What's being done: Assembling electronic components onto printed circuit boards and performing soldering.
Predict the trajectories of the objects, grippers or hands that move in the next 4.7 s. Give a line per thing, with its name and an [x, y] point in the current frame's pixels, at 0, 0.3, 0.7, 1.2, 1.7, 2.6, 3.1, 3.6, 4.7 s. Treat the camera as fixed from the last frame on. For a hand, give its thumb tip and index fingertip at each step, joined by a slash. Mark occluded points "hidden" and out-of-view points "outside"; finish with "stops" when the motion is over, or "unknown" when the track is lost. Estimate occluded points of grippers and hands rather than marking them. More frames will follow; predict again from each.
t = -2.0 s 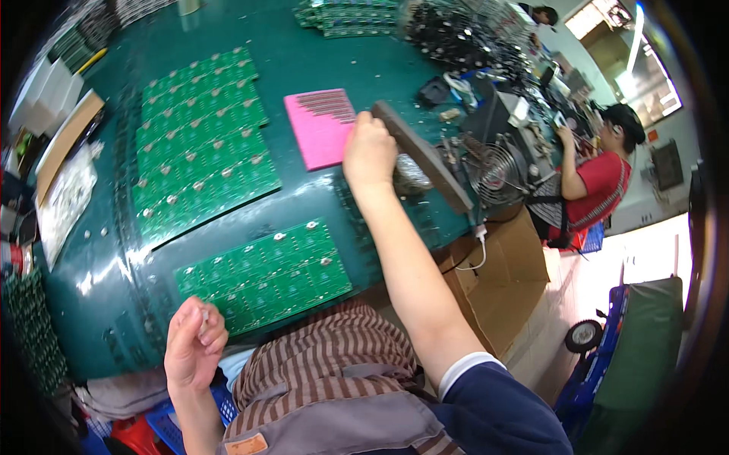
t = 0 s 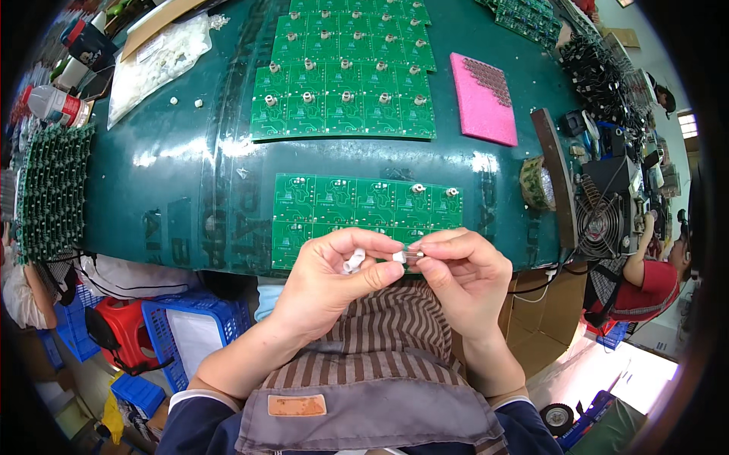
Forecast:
handful of white plastic spacers: [354, 260] [354, 265] [347, 262] [344, 283] hidden hidden [338, 271] [346, 275] [331, 268]
small metal sensor component: [417, 254] [413, 268] [388, 245] [383, 181] stops
left hand: [393, 269]/[396, 248] [393, 272]/[395, 255] [378, 265]/[370, 248] [352, 244]/[368, 237] [356, 245]/[373, 242] [358, 247]/[370, 250] [363, 258]/[376, 253] [376, 267]/[382, 257] [363, 266]/[360, 234]
right hand: [417, 262]/[424, 248] [415, 274]/[420, 263] [399, 245]/[400, 238] [394, 177]/[393, 170] [394, 177]/[392, 171] [393, 184]/[399, 180] [392, 189]/[398, 185] [481, 79]/[488, 79] [378, 263]/[377, 256]

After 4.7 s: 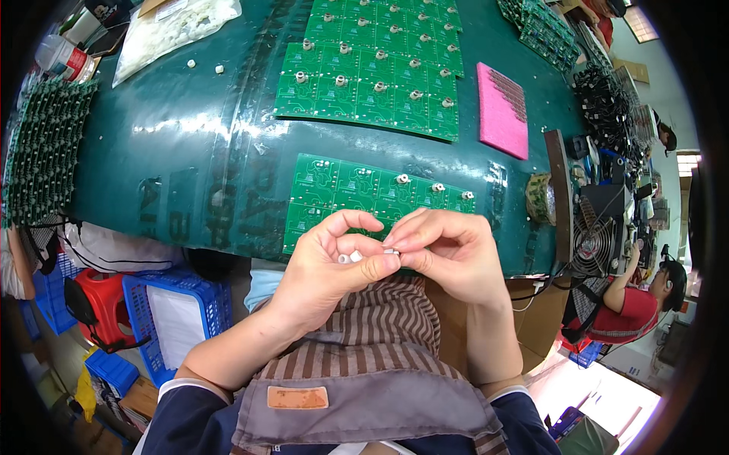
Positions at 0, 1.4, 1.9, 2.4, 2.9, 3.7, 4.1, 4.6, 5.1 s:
handful of white plastic spacers: [350, 257] [348, 276] hidden hidden hidden [364, 257] [327, 249] [321, 255] [319, 255]
small metal sensor component: [392, 251] [366, 162] [364, 168] [360, 178] [364, 171] stops
small metal sensor component: hidden hidden hidden hidden hidden [515, 93] [384, 241] [372, 252] [360, 251]
left hand: [385, 258]/[381, 225] [359, 241]/[374, 227] [351, 234]/[372, 233] [341, 240]/[354, 248] [346, 245]/[360, 240] [361, 256]/[372, 243] [363, 248]/[363, 226] stops
right hand: [400, 257]/[401, 250] [375, 160]/[383, 159] [373, 168]/[385, 167] [363, 183]/[373, 180] [485, 99]/[493, 94] [510, 98]/[514, 97] [391, 248]/[397, 237] [375, 259]/[387, 249] [371, 260]/[379, 247]

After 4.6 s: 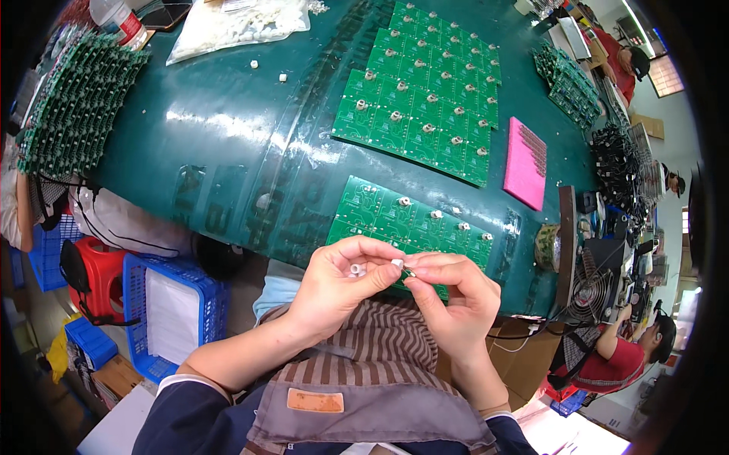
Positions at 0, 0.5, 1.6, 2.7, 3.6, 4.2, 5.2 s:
small metal sensor component: [410, 272] [401, 270] [367, 179] [368, 188] stops
small metal sensor component: hidden hidden hidden hidden [461, 201] [404, 275] [355, 224]
left hand: [393, 269]/[396, 254] [394, 272]/[398, 254] [366, 240]/[388, 246] [358, 243]/[375, 254] [391, 262]/[394, 251] [394, 279]/[392, 263] [375, 176]/[364, 167]
right hand: [405, 279]/[419, 272] [401, 280]/[413, 270] [378, 177]/[384, 174] [382, 193]/[390, 185] [469, 199]/[472, 197] [406, 281]/[415, 272] [368, 220]/[374, 217]

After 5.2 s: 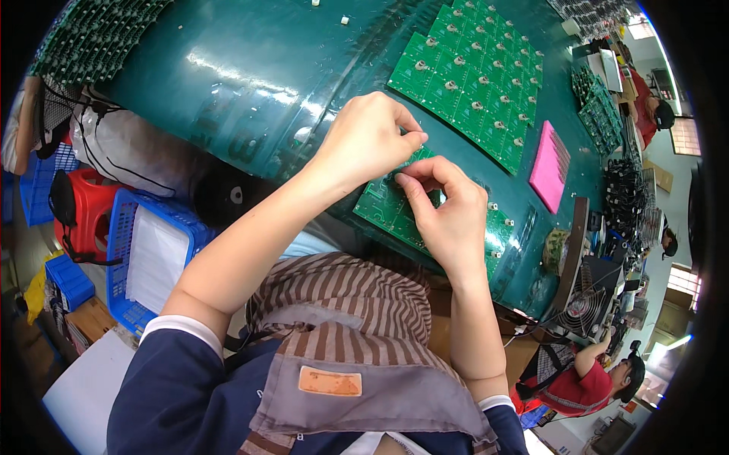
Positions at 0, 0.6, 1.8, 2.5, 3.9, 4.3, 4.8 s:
handful of white plastic spacers: hidden hidden [309, 146] [312, 159] [395, 227] [407, 230] [396, 232]
small metal sensor component: hidden hidden hidden hidden hidden [467, 229] [451, 237]
left hand: [420, 137]/[407, 127] [423, 137]/[411, 130] [310, 144]/[315, 115] [306, 121]/[326, 114] [422, 228]/[431, 214] [438, 232]/[443, 219] [433, 226]/[436, 218]
right hand: [407, 178]/[413, 176] [405, 181]/[412, 178] [406, 181]/[414, 179] [404, 182]/[412, 181] [563, 143]/[564, 143] [461, 237]/[467, 221] [449, 243]/[456, 232]

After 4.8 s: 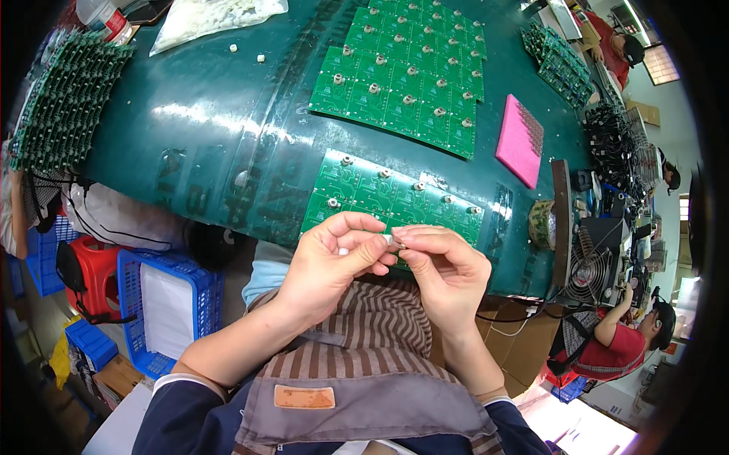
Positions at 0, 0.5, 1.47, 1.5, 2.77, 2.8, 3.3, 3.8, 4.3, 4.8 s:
handful of white plastic spacers: [343, 251] [342, 266] hidden hidden [332, 291] [333, 291] [331, 284] [339, 286] [346, 280] [357, 269]
small metal sensor component: [399, 245] [384, 211] [374, 212] stops
small metal sensor component: hidden hidden hidden hidden hidden hidden hidden hidden [527, 138] [415, 268]
left hand: [377, 238]/[384, 228] [369, 267]/[372, 247] [351, 259]/[372, 279] [352, 260]/[373, 277] [369, 282]/[381, 278] [368, 281]/[381, 277] [364, 285]/[373, 277] [370, 291]/[378, 282] [380, 283]/[387, 270] [394, 273]/[397, 254]
right hand: [401, 251]/[404, 239] [392, 217]/[397, 211] [385, 211]/[388, 208] [385, 211]/[388, 208] [385, 214]/[387, 213] [385, 214]/[388, 213] [372, 223]/[378, 223] [529, 136]/[538, 136] [528, 143]/[528, 144] [417, 273]/[420, 266]

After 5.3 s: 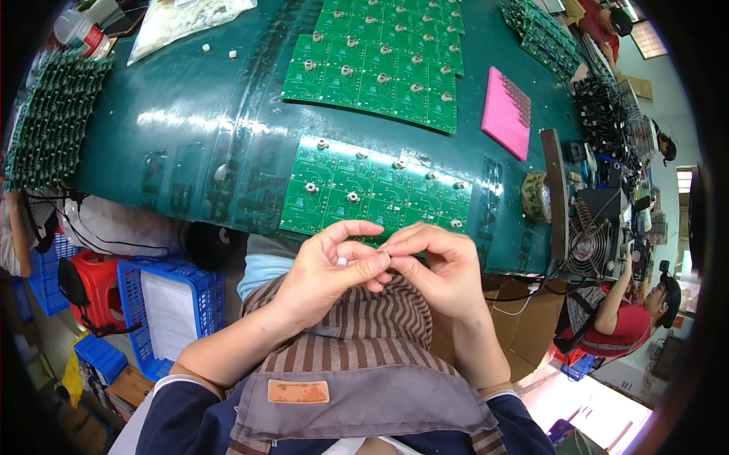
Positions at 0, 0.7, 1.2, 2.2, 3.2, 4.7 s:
handful of white plastic spacers: [342, 262] hidden hidden [372, 281] [403, 234] hidden
small metal sensor component: [384, 251] [395, 198] [394, 202] stops
small metal sensor component: hidden hidden hidden [524, 117] [422, 238] [433, 212]
left hand: [379, 259]/[382, 233] [367, 281]/[382, 262] [371, 283]/[371, 274] [362, 279]/[363, 270] [392, 242]/[395, 228] outside
right hand: [394, 254]/[394, 247] [401, 199]/[406, 196] [399, 203]/[407, 205] [519, 117]/[527, 120] [424, 244]/[435, 239] [438, 212]/[442, 207]

